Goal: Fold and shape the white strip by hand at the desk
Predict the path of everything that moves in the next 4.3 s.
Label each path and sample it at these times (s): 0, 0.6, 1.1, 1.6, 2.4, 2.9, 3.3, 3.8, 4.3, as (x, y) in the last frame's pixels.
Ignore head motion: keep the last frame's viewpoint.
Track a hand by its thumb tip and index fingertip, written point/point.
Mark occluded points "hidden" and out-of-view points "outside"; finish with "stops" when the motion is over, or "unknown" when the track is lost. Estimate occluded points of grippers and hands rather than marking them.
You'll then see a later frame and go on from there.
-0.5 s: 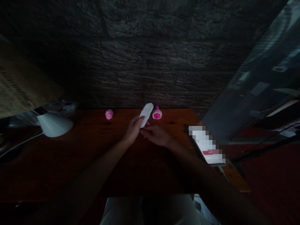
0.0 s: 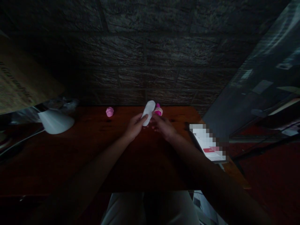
white oblong pad strip: (148, 113) (152, 113) (154, 112) (156, 112) (155, 112) (154, 113) (152, 115) (151, 116) (151, 118)
left hand: (149, 116)/(150, 119) (152, 119)/(153, 120) (153, 119)/(154, 121) (152, 118)/(153, 122) (154, 120)/(154, 126) (154, 121)/(156, 126) (156, 124)/(156, 130) (156, 126)/(157, 132) (156, 127)/(156, 133)
right hand: (150, 113)/(149, 121) (150, 114)/(150, 118) (153, 111)/(153, 116) (154, 108)/(156, 121) (154, 109)/(154, 119) (153, 110)/(154, 119) (151, 111)/(149, 122) (149, 112)/(147, 122) (148, 112)/(147, 124)

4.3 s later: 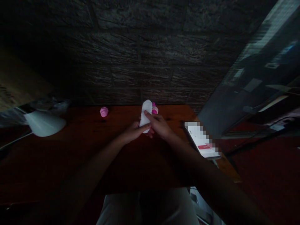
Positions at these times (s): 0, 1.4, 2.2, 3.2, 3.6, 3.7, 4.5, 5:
left hand: (152, 125)/(152, 132) (153, 126)/(153, 133) (151, 123)/(152, 130) (151, 121)/(151, 127) (151, 119)/(151, 127) (151, 119)/(151, 127) (150, 120)/(151, 130) (152, 122)/(152, 130)
right hand: (143, 110)/(143, 122) (142, 113)/(144, 124) (143, 111)/(146, 123) (145, 111)/(146, 117) (146, 110)/(146, 115) (146, 110)/(147, 116) (144, 111)/(142, 114) (145, 111)/(142, 116)

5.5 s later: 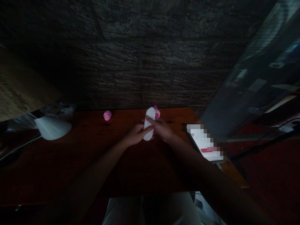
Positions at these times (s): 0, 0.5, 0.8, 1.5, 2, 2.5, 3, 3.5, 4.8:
left hand: (154, 127)/(153, 134) (154, 128)/(153, 133) (153, 129)/(152, 132) (153, 129)/(152, 133) (150, 126)/(152, 133) stops
right hand: (145, 117)/(143, 122) (144, 116)/(143, 123) (144, 116)/(143, 123) (143, 118)/(145, 126) (143, 118)/(145, 127) (143, 119)/(146, 130) stops

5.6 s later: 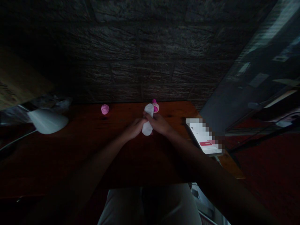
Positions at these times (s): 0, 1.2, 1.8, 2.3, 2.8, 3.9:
white oblong pad strip: (148, 119) (148, 118) (144, 114) stops
left hand: (148, 119)/(151, 129) (147, 119)/(150, 125) (143, 112)/(145, 123) (142, 110)/(144, 122) (138, 107)/(147, 117) (137, 106)/(144, 110)

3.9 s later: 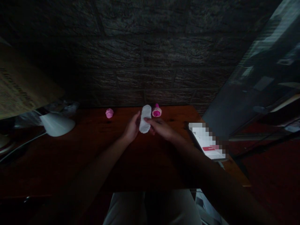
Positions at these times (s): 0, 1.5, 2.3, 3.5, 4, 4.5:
white oblong pad strip: (145, 119) (141, 126) (141, 125) (147, 116) (143, 115) (145, 114)
left hand: (140, 111)/(147, 114) (138, 109)/(147, 113) (138, 108)/(147, 113) (147, 115)/(150, 121) (144, 112)/(149, 118) (141, 109)/(149, 116)
right hand: (143, 118)/(150, 131) (140, 123)/(144, 131) (139, 124)/(143, 133) (147, 114)/(149, 126) (142, 119)/(146, 129) (144, 117)/(146, 127)

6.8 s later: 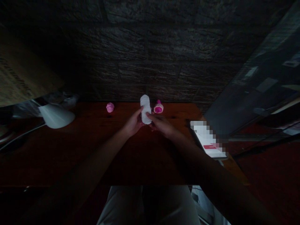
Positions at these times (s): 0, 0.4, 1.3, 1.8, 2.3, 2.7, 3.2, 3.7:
right hand: (145, 112)/(147, 122) (143, 114)/(145, 123) (143, 116)/(144, 125) stops

